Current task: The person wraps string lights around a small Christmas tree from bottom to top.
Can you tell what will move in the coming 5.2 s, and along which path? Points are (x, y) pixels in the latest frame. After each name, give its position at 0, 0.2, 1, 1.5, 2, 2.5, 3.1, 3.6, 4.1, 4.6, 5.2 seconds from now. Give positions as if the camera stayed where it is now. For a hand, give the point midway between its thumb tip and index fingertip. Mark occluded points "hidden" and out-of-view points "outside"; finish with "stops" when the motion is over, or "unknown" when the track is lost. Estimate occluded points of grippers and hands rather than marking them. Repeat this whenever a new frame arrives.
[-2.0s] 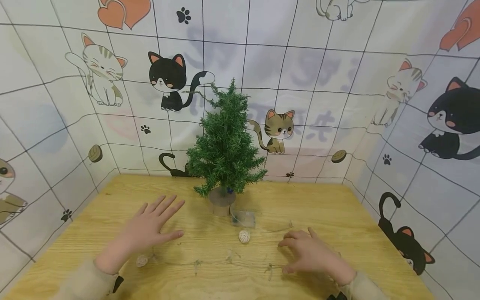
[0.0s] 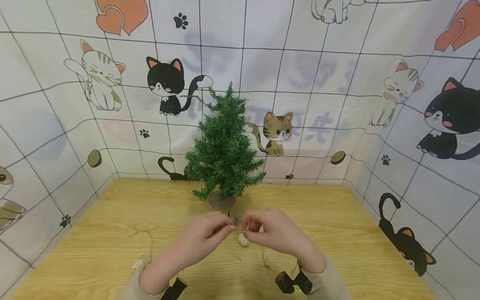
string lights with woven balls and battery box: (237, 228) (234, 221) (217, 209) (213, 212) (220, 234) (226, 235) (214, 225) (195, 204) (181, 204) (177, 187) (189, 177)
left hand: (238, 230) (226, 221) (186, 201) (175, 209) (195, 231) (236, 213) (205, 218) (155, 186) (111, 183) (104, 179) (129, 179)
right hand: (247, 232) (250, 229) (250, 221) (252, 220) (249, 220) (239, 225) (237, 237) (238, 232) (231, 224) (224, 189) (244, 176)

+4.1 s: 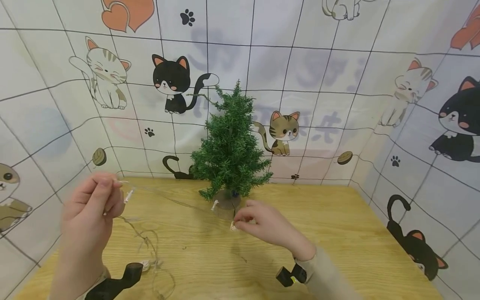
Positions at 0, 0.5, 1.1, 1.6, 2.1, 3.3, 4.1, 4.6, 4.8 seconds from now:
string lights with woven balls and battery box: (187, 204) (183, 187) (195, 177) (215, 173) (227, 144) (236, 130) (250, 113) (236, 112) (232, 115)
left hand: (118, 184) (111, 180) (136, 181) (172, 168) (204, 132) (239, 113) (253, 108) (221, 137) (212, 135)
right hand: (238, 225) (231, 190) (251, 177) (267, 178) (272, 170) (280, 149) (262, 103) (273, 90) (278, 89)

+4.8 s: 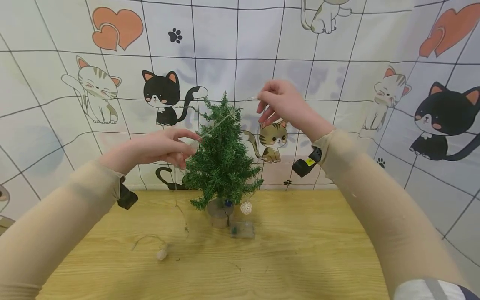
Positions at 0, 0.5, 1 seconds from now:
string lights with woven balls and battery box: (219, 124) (215, 102) (225, 84)
left hand: (200, 144) (161, 110) (156, 69)
right hand: (261, 98) (267, 100) (277, 100)

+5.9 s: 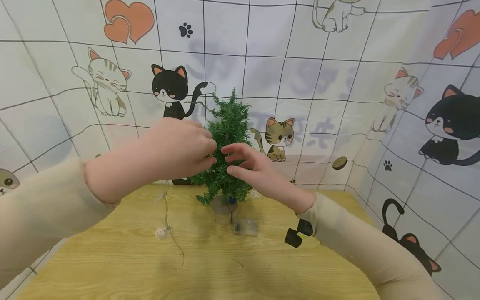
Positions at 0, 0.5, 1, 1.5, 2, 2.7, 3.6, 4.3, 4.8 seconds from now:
string lights with woven balls and battery box: (214, 171) (230, 163) (224, 157) (218, 148) (222, 157) (224, 163) (220, 173) (210, 173) (206, 172)
left hand: (208, 160) (224, 161) (211, 162) (207, 153) (205, 160) (193, 158) (180, 155) (174, 154) (172, 153)
right hand: (228, 159) (226, 157) (233, 161) (226, 150) (243, 160) (254, 169) (248, 181) (236, 184) (232, 183)

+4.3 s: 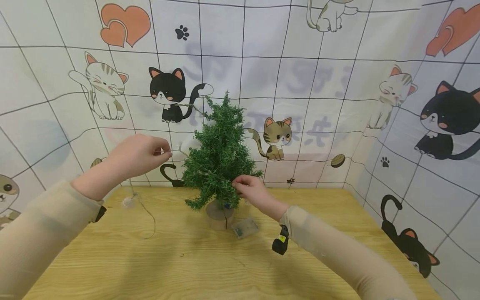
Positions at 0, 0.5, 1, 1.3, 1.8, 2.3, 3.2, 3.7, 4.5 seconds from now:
string lights with woven balls and battery box: (209, 173) (205, 173) (205, 172) (203, 172) (208, 168) (214, 154) (209, 158) (208, 155) (216, 154)
left hand: (173, 155) (171, 154) (174, 150) (178, 146) (186, 130) (200, 116) (180, 111) (168, 118) (183, 106)
right hand: (235, 184) (231, 183) (233, 182) (235, 183) (236, 150) (217, 135) (203, 145) (221, 175) (227, 145)

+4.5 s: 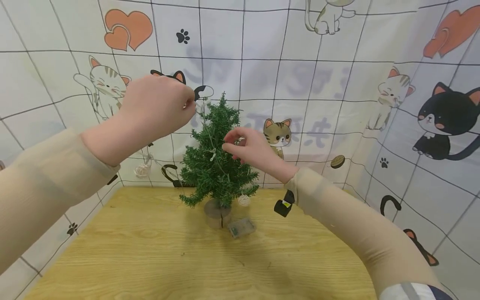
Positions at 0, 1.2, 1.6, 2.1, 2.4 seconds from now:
string lights with woven balls and battery box: (214, 153) (229, 142) (231, 147) (237, 144) (241, 142)
left hand: (182, 107) (205, 113) (186, 114) (168, 83) (175, 70)
right hand: (226, 145) (233, 110) (241, 113) (252, 116) (258, 123)

